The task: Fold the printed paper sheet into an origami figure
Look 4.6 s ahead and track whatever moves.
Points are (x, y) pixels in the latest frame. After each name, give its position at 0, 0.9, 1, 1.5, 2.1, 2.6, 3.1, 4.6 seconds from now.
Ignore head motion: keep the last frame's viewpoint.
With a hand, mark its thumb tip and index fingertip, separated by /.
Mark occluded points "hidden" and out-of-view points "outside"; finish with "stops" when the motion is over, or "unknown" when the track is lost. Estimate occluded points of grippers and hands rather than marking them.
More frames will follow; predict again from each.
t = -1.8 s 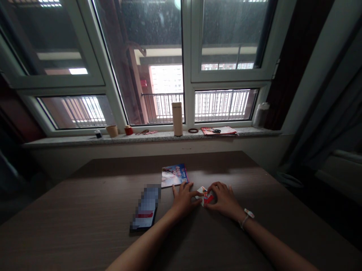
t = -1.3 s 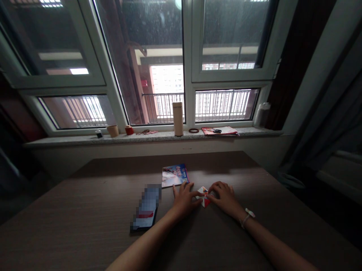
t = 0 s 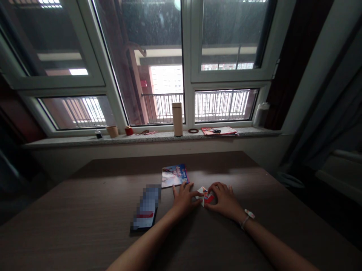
right hand: (206, 206)/(209, 193) (208, 197)/(210, 193) (208, 195)/(210, 193) (210, 190)/(211, 191) (210, 195)/(207, 195) (209, 196)/(206, 188) stops

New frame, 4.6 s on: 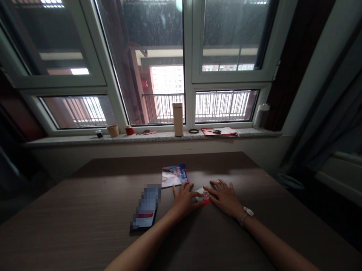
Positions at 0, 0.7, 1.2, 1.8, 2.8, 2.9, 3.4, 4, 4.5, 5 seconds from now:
left hand: (203, 204)/(202, 196) (203, 202)/(203, 195) (203, 201)/(204, 193) (199, 199)/(199, 191) (199, 198)/(199, 195) (199, 198)/(199, 196) (200, 198)/(201, 189) (200, 199)/(202, 197) (201, 202)/(205, 195) (201, 202)/(206, 195)
right hand: (208, 196)/(204, 187) (209, 191)/(205, 187) (209, 193)/(206, 189) (209, 194)/(205, 187) (211, 195)/(204, 188) (211, 195)/(204, 188) (207, 200)/(205, 198) (213, 190)/(213, 190) stops

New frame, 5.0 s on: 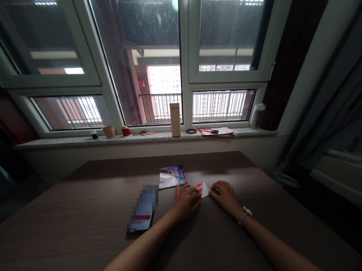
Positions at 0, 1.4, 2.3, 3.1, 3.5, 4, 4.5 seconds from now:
right hand: (210, 191)/(211, 191) (208, 193)/(205, 195) (208, 193)/(205, 195) (209, 195)/(205, 196) (208, 195)/(204, 196) (208, 194)/(203, 196) (209, 195)/(200, 196)

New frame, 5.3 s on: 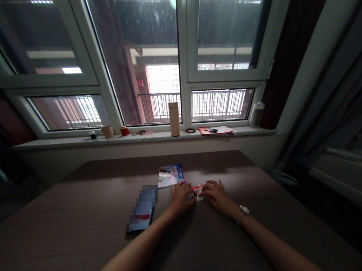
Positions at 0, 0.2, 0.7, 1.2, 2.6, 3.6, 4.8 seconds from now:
right hand: (206, 197)/(197, 196) (206, 197)/(197, 195) (205, 197)/(201, 196) (205, 201)/(204, 202) (204, 197)/(200, 195) (206, 190)/(204, 191) (206, 189)/(206, 191)

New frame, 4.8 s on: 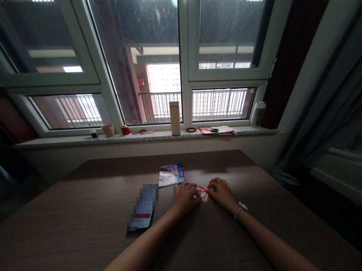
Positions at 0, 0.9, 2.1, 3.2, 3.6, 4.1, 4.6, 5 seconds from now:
right hand: (207, 188)/(207, 190) (208, 187)/(206, 185) (211, 189)/(207, 187) (206, 189)/(208, 189) (205, 193)/(208, 189) (204, 198)/(208, 189) (205, 194)/(208, 189) (205, 198)/(208, 188)

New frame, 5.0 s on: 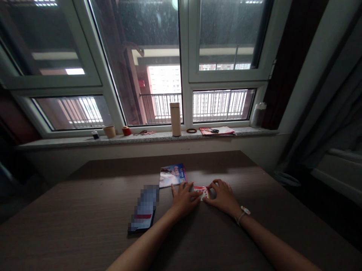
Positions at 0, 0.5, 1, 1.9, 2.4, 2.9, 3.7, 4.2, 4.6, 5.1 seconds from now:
right hand: (205, 199)/(209, 189) (206, 197)/(208, 189) (206, 196)/(209, 188) (210, 186)/(211, 186) (210, 186)/(212, 186) (208, 189)/(210, 187) (205, 199)/(209, 186) (205, 200)/(207, 185) (207, 194)/(205, 191) (205, 195)/(208, 195)

